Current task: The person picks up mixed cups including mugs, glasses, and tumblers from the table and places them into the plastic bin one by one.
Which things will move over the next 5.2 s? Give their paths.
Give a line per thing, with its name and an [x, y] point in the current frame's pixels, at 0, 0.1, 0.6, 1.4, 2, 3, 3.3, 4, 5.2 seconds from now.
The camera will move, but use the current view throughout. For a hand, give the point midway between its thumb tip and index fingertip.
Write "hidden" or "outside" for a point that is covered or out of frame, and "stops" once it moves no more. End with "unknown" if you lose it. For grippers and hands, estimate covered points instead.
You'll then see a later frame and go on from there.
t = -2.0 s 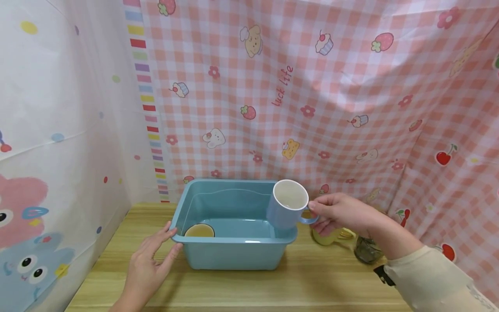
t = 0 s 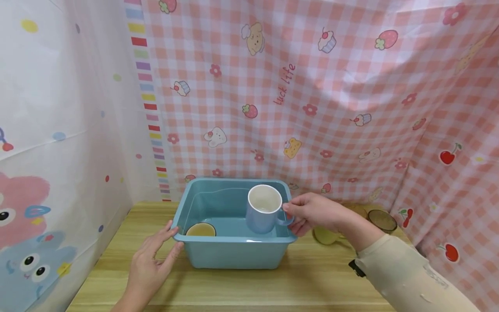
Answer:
blue mug with white interior: [264, 208] [262, 208] [254, 208] [248, 209] [239, 213] [226, 214] [222, 215] [219, 218] [219, 220]
right hand: [282, 211] [280, 211] [275, 211] [266, 211] [256, 214] [241, 214] [237, 215] [232, 221] [235, 225]

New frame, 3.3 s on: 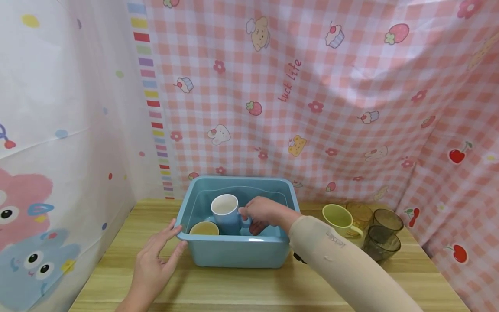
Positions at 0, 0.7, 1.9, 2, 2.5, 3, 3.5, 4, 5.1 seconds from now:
blue mug with white interior: [226, 214] [223, 217] [222, 219] [220, 218] [210, 214] stops
right hand: [241, 214] [236, 220] [239, 224] [237, 223] [227, 219] [227, 218] [225, 216] [227, 209] [243, 190]

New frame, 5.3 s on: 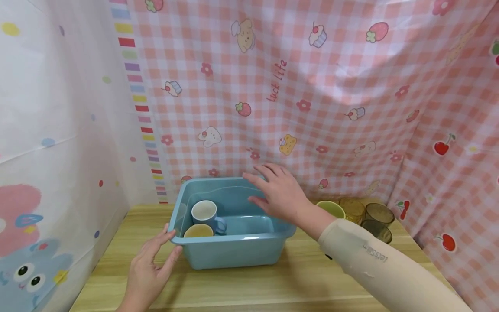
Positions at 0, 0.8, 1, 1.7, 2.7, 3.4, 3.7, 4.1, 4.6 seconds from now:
right hand: [246, 186] [310, 172] [319, 173] [338, 176] [351, 180] [347, 190] [348, 194] [347, 199] [346, 205]

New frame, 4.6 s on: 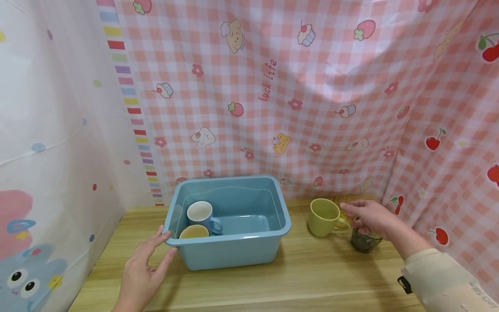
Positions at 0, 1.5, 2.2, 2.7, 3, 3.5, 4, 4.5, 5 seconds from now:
right hand: [340, 202] [334, 212] [331, 216] [330, 229] stops

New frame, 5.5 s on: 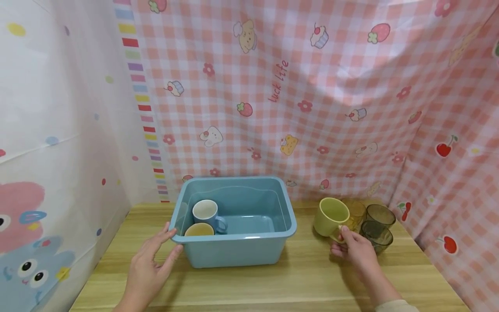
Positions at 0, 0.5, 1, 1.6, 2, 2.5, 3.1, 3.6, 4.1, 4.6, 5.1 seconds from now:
yellow-green mug: [331, 218] [334, 214] [337, 209] [337, 201] [339, 195] [335, 187] [321, 175] [301, 170] [281, 172] [271, 178] [267, 183]
right hand: [334, 230] [338, 227] [341, 221] [344, 214] [347, 209] [344, 201] [335, 188] [319, 182] [302, 183] [293, 187] [289, 190]

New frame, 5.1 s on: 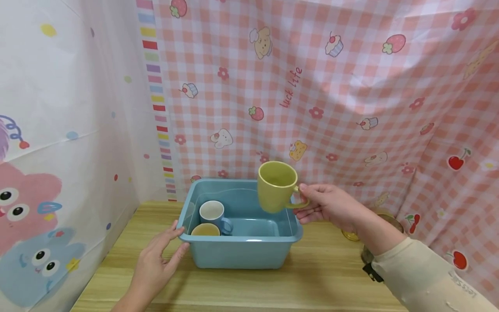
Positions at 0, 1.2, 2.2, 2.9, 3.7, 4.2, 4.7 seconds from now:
yellow-green mug: [276, 186] [259, 194] [247, 206] [242, 213] [238, 219] [237, 221] [240, 223]
right hand: [298, 194] [283, 200] [269, 208] [263, 213] [258, 219] [256, 222] [258, 224]

